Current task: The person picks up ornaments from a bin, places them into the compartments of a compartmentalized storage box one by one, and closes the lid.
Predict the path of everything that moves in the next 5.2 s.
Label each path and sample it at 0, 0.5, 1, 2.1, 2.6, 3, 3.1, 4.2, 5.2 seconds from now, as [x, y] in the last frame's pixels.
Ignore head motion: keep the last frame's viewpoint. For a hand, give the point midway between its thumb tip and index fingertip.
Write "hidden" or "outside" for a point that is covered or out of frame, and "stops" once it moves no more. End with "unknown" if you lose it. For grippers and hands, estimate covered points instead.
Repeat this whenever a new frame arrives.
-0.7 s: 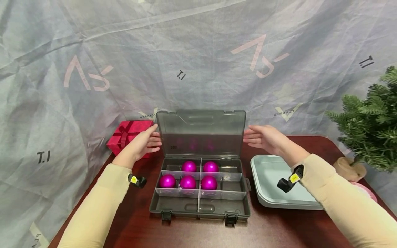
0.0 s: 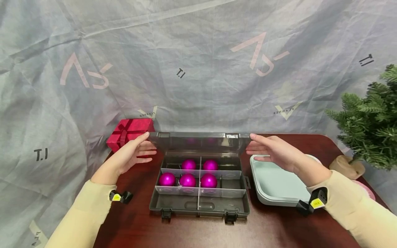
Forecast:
gray compartment storage box with hinged lid: [200, 171] [201, 178] [201, 182] stops
left hand: [154, 139] [150, 163] [154, 189] [164, 187] [220, 204] [225, 211] stops
right hand: [252, 139] [254, 166] [253, 196] [253, 209] [253, 227] [243, 224] [241, 224] [242, 223] [234, 212]

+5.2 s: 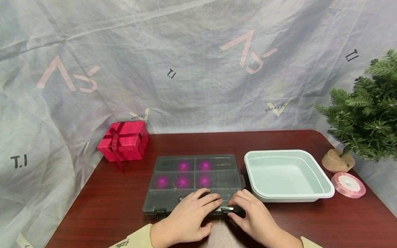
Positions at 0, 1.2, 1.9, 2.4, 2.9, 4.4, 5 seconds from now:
left hand: [219, 212] [219, 212] [163, 207] [157, 210] stops
right hand: [230, 212] [230, 212] [230, 210] [219, 212] [176, 231] [165, 213] [165, 211]

